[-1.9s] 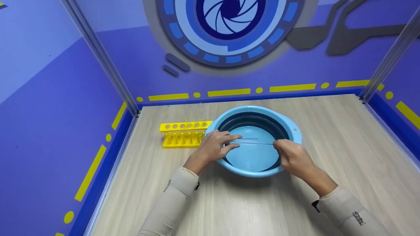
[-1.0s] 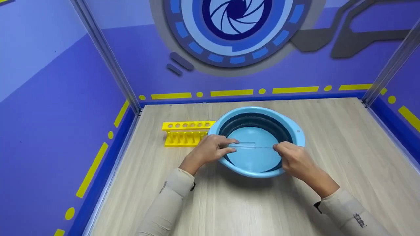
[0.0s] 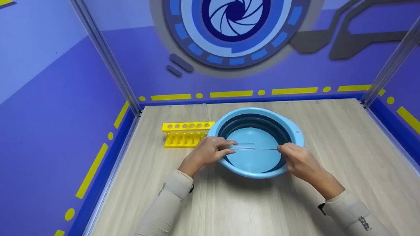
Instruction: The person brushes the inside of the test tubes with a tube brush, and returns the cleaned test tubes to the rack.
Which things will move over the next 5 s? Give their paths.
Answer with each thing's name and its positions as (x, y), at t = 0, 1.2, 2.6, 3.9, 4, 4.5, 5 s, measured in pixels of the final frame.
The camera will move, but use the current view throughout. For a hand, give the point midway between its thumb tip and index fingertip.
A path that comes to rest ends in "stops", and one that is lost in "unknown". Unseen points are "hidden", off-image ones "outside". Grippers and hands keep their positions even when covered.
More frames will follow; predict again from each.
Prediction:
clear glass test tube: (228, 146) (225, 145) (224, 143) (220, 144) (220, 145) stops
wire tube brush with tan bristles: (243, 148) (246, 147) (245, 147) (252, 146) (253, 146) (256, 147) (260, 148)
left hand: (238, 150) (236, 148) (234, 147) (230, 148) stops
right hand: (282, 154) (285, 154) (284, 158) (291, 153) (292, 154) (295, 155) (301, 155)

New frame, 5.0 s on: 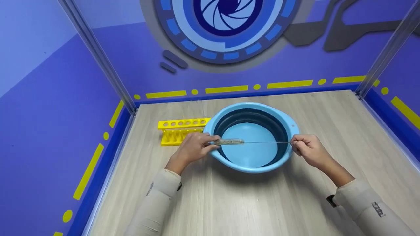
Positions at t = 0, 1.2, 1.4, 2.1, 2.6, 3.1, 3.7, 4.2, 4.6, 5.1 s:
wire tube brush with tan bristles: (256, 142) (267, 142) (269, 141) (276, 141) (289, 137) (282, 140) (280, 140) (277, 139) (270, 140) (258, 141)
right hand: (297, 149) (308, 147) (311, 147) (319, 148) (332, 146) (326, 148) (324, 146) (320, 144) (310, 146) (296, 148)

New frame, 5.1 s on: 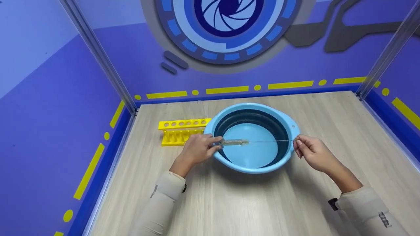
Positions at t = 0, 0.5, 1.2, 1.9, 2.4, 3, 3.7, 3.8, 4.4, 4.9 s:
clear glass test tube: (216, 142) (218, 143) (222, 143) (225, 138) (224, 138) (223, 138) (225, 139) (225, 138) (225, 141) (228, 141)
wire tube brush with tan bristles: (259, 142) (253, 142) (242, 143) (234, 140) (234, 139) (233, 140) (235, 140) (234, 140) (235, 142) (238, 143)
left hand: (225, 145) (227, 146) (233, 147) (237, 141) (236, 138) (235, 139) (237, 142) (237, 142) (238, 144) (239, 145)
right hand: (296, 148) (291, 148) (277, 149) (269, 150) (269, 153) (269, 155) (273, 153) (271, 153) (273, 153) (277, 146)

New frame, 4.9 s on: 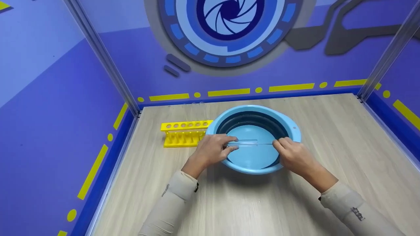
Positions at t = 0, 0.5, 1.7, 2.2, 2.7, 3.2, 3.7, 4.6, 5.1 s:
clear glass test tube: (230, 142) (227, 144) (221, 140) (218, 144) (216, 141) (214, 136) (212, 137) (213, 144) (213, 140)
wire tube brush with tan bristles: (239, 144) (244, 145) (253, 142) (259, 144) (262, 142) (266, 139) (270, 141) (274, 138) (275, 135)
left hand: (240, 146) (235, 148) (229, 143) (227, 146) (225, 144) (223, 138) (221, 139) (222, 147) (222, 141)
right hand: (278, 147) (284, 145) (292, 150) (301, 147) (302, 148) (306, 150) (312, 151) (314, 140) (315, 141)

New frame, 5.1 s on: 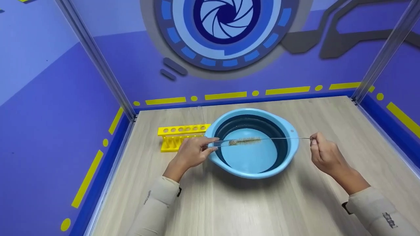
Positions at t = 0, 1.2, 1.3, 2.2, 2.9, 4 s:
clear glass test tube: (211, 144) (211, 142) (212, 144) (218, 146) (227, 145) (228, 148)
wire tube brush with tan bristles: (273, 138) (264, 141) (261, 143) (255, 144) (240, 144) (235, 148)
left hand: (221, 145) (219, 142) (220, 143) (228, 146) (239, 146) (239, 149)
right hand: (313, 144) (302, 148) (299, 149) (290, 147) (277, 147) (275, 153)

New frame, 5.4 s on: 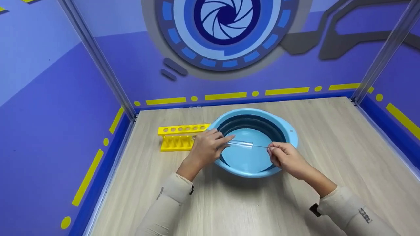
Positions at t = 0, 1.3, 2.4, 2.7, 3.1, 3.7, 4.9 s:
clear glass test tube: (224, 141) (228, 147) (213, 147) (212, 147) (202, 145) (181, 146) (172, 118)
wire tube brush with tan bristles: (234, 142) (239, 148) (251, 147) (253, 146) (264, 144) (274, 150) (260, 149)
left hand: (235, 143) (238, 150) (222, 153) (220, 153) (209, 150) (193, 149) (181, 118)
right hand: (271, 155) (276, 158) (290, 153) (292, 151) (305, 150) (307, 151) (287, 146)

